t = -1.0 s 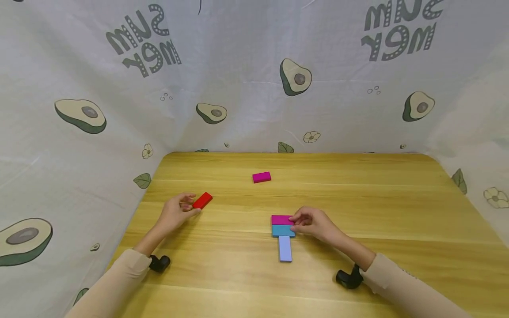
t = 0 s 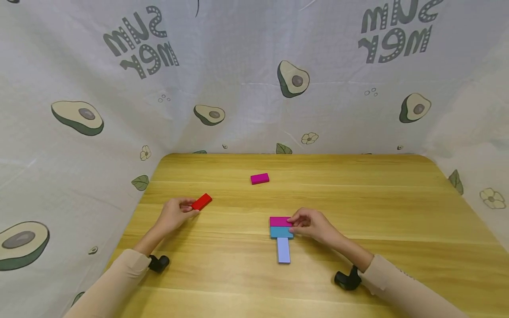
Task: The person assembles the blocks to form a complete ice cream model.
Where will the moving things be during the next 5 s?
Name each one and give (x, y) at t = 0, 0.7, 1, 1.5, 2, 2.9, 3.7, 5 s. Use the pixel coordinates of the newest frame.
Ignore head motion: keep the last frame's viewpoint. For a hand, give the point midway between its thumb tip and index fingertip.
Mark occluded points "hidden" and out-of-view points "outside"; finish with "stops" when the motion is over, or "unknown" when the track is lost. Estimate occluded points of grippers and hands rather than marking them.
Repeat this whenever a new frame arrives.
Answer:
red rectangular block: (202, 202) (209, 200) (212, 200) (220, 200) (229, 200) (242, 202) (253, 203) (270, 208)
left hand: (204, 208) (211, 206) (214, 206) (223, 206) (232, 205) (246, 205) (257, 206) (272, 211)

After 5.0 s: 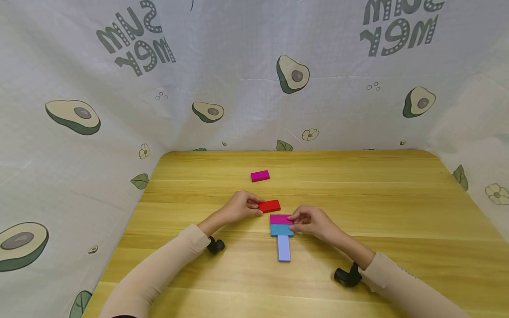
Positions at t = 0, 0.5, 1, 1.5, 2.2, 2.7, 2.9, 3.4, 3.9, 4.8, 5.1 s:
red rectangular block: (270, 206) (273, 208) (276, 209) stops
right hand: (300, 226) (300, 226) (299, 226) (300, 226) (300, 226) (300, 226) (300, 226) (300, 226) (299, 225) (298, 216) (298, 217)

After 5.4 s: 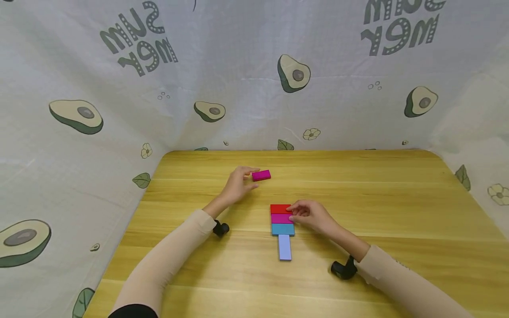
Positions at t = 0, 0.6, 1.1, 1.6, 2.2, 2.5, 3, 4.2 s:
magenta rectangular block: (261, 175) (261, 175) (261, 176) (261, 175) (262, 176) (263, 178) (265, 181) (271, 188)
left hand: (268, 178) (265, 174) (265, 176) (265, 177) (265, 178) (266, 179) (269, 183) (275, 190)

